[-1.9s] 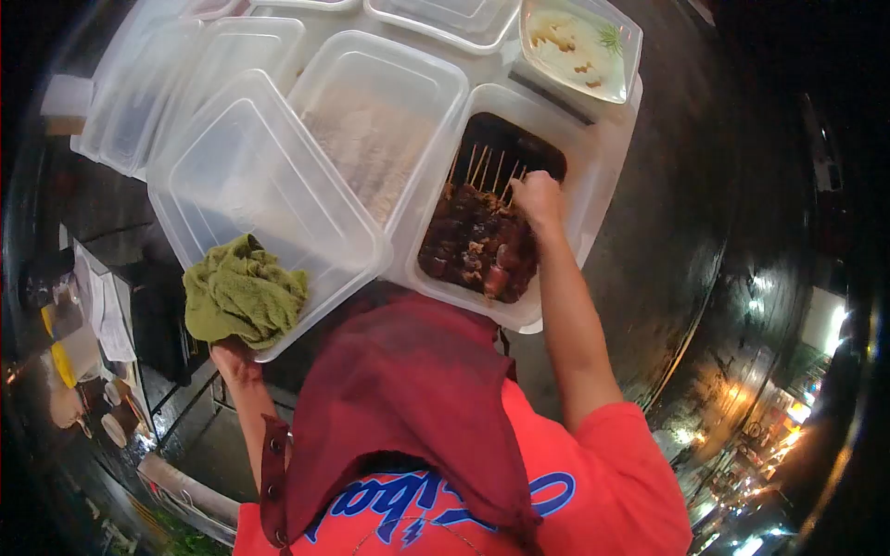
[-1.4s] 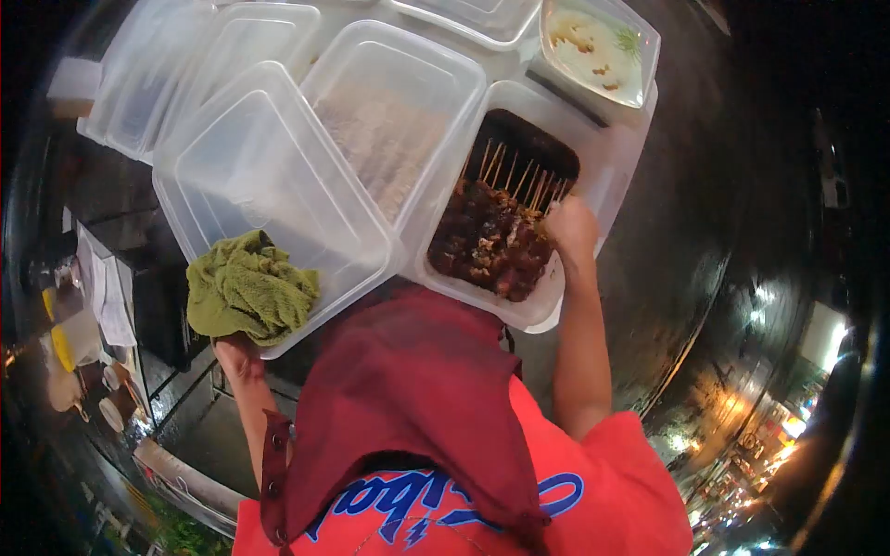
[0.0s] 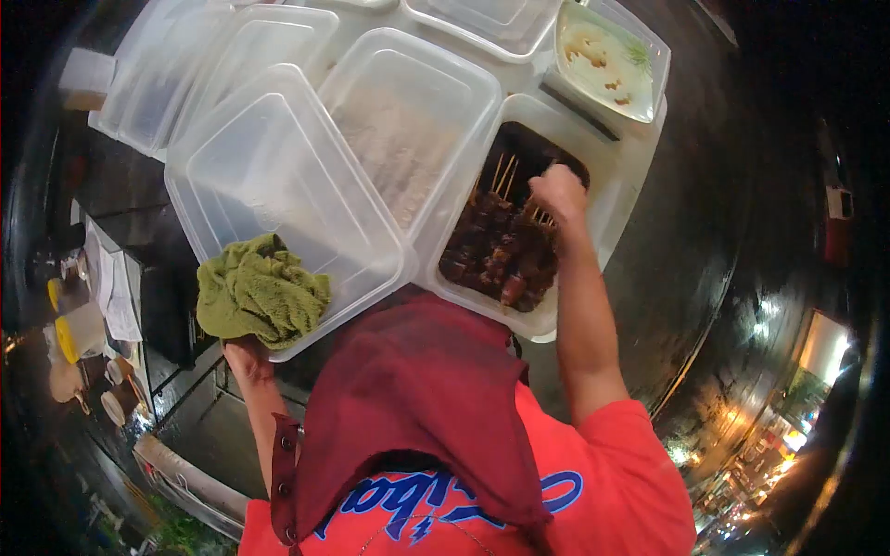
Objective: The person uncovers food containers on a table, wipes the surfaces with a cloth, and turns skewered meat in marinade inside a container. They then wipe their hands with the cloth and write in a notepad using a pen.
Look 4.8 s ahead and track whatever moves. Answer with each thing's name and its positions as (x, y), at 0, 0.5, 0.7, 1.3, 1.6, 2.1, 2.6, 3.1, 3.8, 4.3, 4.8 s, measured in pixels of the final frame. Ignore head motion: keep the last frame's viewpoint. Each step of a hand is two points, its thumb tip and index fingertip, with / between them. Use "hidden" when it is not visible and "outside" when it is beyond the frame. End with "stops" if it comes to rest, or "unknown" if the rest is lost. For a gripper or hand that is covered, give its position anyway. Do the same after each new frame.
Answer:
translucent plastic lid: hidden (327, 173) (342, 162) (341, 149) stops
green cloth: hidden (281, 240) (282, 220) (294, 216) stops
plastic tub of marinated skewers: (512, 217) (512, 217) (512, 217) (512, 217) (512, 217) (512, 217) (512, 217) (512, 217) (514, 216) (533, 220) (536, 223)
marinated meat skewers: (526, 250) (546, 246) (556, 242) (591, 234) (603, 227) (548, 236) (545, 248) (540, 254) (535, 252) hidden hidden
right hand: (543, 185)/(549, 183) (571, 176)/(579, 178) (592, 184)/(595, 187) (638, 204)/(639, 213) (642, 200)/(642, 211) (550, 187)/(550, 182) (561, 180)/(565, 192) (560, 205)/(558, 205) (597, 214)/(605, 220) (611, 243)/(610, 248) (609, 241)/(606, 247)

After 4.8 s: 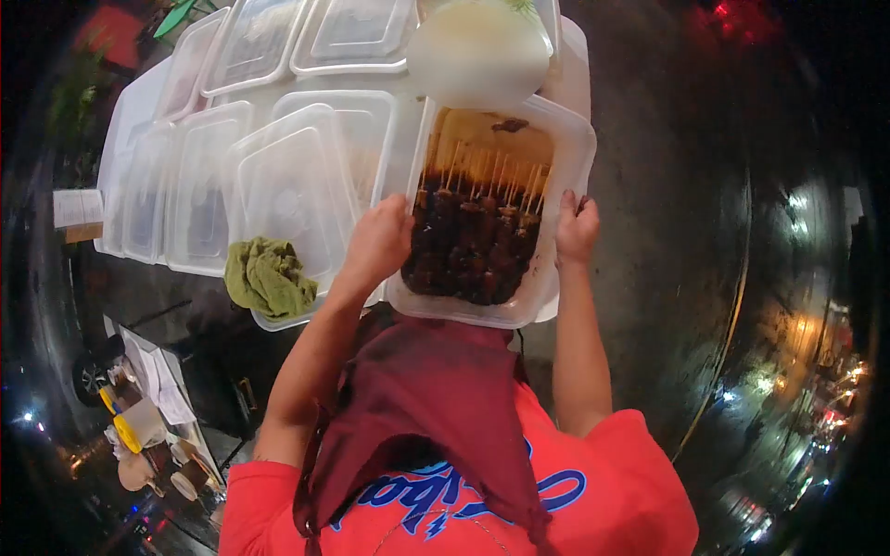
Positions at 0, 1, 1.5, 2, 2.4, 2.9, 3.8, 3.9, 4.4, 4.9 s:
translucent plastic lid: (295, 208) (295, 208) (295, 208) (298, 214) (310, 195) (491, 197) (494, 183) stops
green cloth: (268, 278) (268, 278) (268, 278) (275, 277) (272, 271) (436, 249) (376, 241) (314, 250) (196, 399) (192, 427)
left hand: (409, 219)/(401, 214) (405, 217)/(399, 217) (402, 212)/(389, 207) (264, 280)/(245, 272) (255, 273)/(240, 261) (408, 256)/(389, 238) (322, 277)/(313, 227) (256, 320)/(233, 272) (157, 399)/(162, 387) (171, 429)/(170, 417)
right hand: (566, 193)/(569, 202) (548, 181)/(559, 193) (558, 179)/(568, 186) (346, 228)/(354, 185) (374, 204)/(388, 171) (557, 253)/(573, 234) (333, 286)/(343, 245) (287, 280)/(290, 262) (182, 398)/(178, 388) (192, 428)/(192, 429)

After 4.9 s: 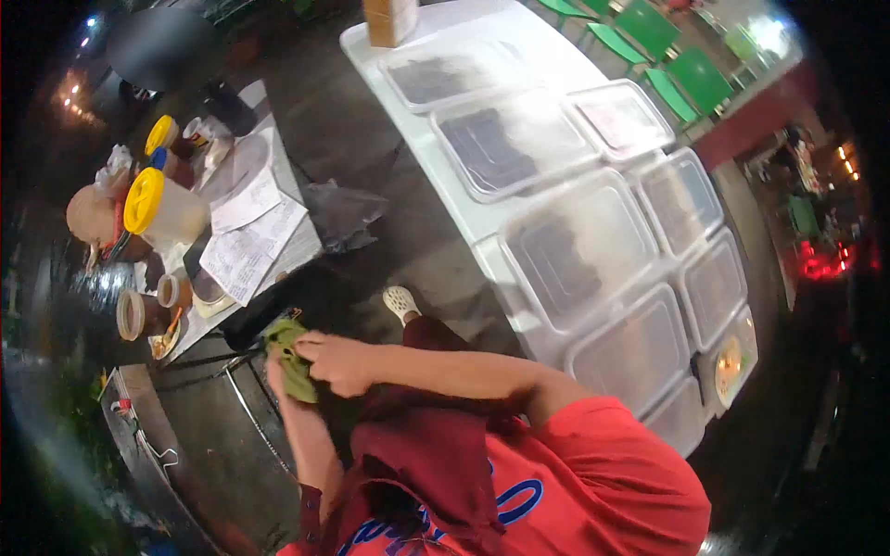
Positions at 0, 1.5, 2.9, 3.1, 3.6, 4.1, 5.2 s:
green cloth: (291, 357) (55, 207) (122, 229) (122, 229) (122, 229) (122, 229) hidden
pen with black cap: hidden hidden (220, 194) (226, 193) (243, 178) (261, 163) (265, 194)
folded white paper: (245, 203) (245, 203) (245, 203) (245, 203) (243, 214) (250, 204) (239, 165)
left hand: (275, 341)/(289, 327) (192, 394)/(204, 379) (214, 287)/(202, 282) (224, 272)/(210, 271) (225, 228)/(203, 237) (206, 210)/(208, 209) (236, 275)/(219, 293)
right hand: (332, 389)/(322, 383) (34, 222)/(32, 211) (225, 185)/(223, 183) (232, 186)/(231, 183) (232, 175)/(230, 172) (263, 171)/(276, 175) (273, 203)/(279, 193)

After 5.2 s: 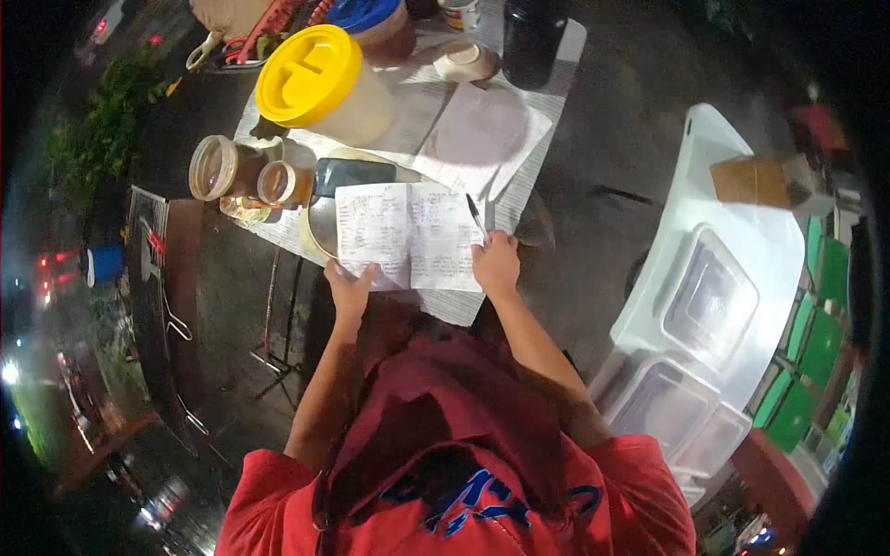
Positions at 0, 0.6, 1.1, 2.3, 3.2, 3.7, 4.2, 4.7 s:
handwritten notebook: (410, 236) (405, 248) (557, 340) (689, 517) (696, 485) (683, 470) (683, 481) (658, 478)
pen with black cap: (477, 220) (486, 295) hidden outside (717, 552) outside outside outside
left hand: (371, 267)/(338, 255) (367, 299)/(376, 278) (510, 422)/(542, 388) (722, 495)/(735, 494) (701, 409)/(687, 422) (711, 431)/(700, 439) (734, 433)/(727, 446) (708, 429)/(712, 424)
right hand: (475, 246)/(490, 237) (468, 311)/(488, 311) (580, 458)/(576, 454) outside (714, 542)/(718, 536) (704, 554)/(717, 545) outside/(710, 551) outside/(674, 553)

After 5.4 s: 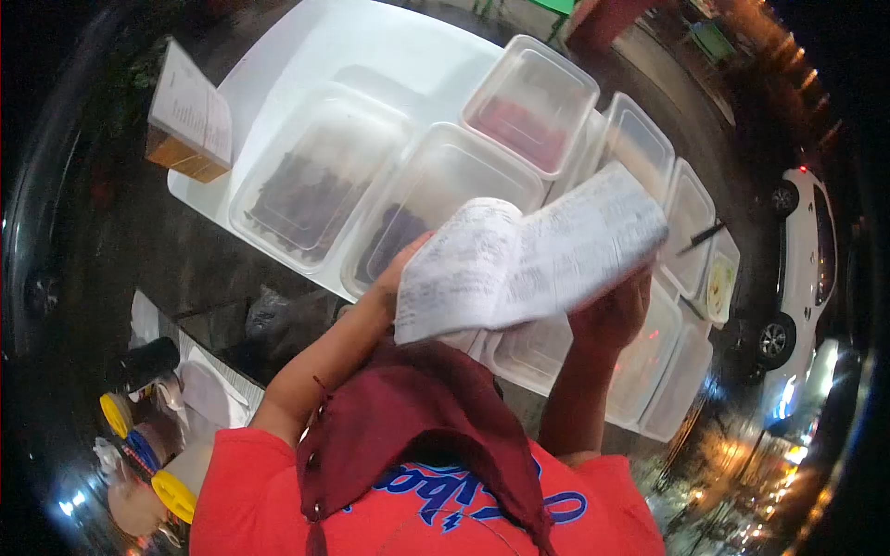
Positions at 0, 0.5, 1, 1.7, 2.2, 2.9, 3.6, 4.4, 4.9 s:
handwritten notebook: (517, 264) (476, 188) (456, 236) (449, 244) (437, 246) (437, 242) (453, 230) (446, 230) (444, 231)
pen with black cap: (691, 245) (675, 204) (575, 220) (544, 232) (484, 245) (513, 224) (503, 256) (505, 256) (448, 297)
left hand: (447, 243)/(468, 230) (423, 249)/(427, 221) (352, 207)/(398, 210) (386, 257)/(360, 228) (370, 268)/(345, 244) (377, 274)/(350, 242) (430, 325)/(429, 293) (425, 327)/(417, 296) (418, 327)/(410, 298)
right hand: (636, 280)/(634, 221) (624, 220)/(623, 210) (540, 250)/(536, 243) (526, 257)/(538, 248) (494, 265)/(506, 248) (519, 242)/(531, 230) (499, 232)/(462, 262) (487, 229)/(475, 251) (409, 275)/(418, 285)

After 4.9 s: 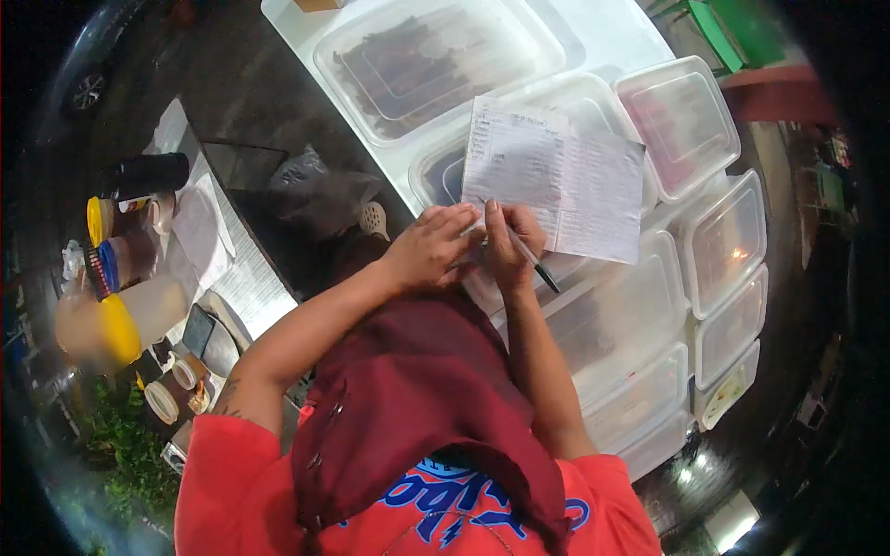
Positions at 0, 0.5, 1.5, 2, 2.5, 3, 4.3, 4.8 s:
pen with black cap: (526, 252) (523, 255) (606, 245) (650, 278) (649, 280) hidden (507, 262) (498, 258)
left hand: (471, 264)/(481, 228) (460, 244)/(468, 220) (464, 254)/(476, 229) (467, 250)/(480, 229) (468, 251)/(480, 231) (455, 234)/(466, 204) (446, 249)/(461, 218) (446, 249)/(460, 216)
right hand: (497, 204)/(499, 220) (488, 202)/(491, 218) (570, 234)/(568, 242) (636, 259)/(622, 254) (629, 262)/(621, 260) (499, 254)/(499, 232) (480, 208)/(478, 219) (474, 206)/(475, 222)

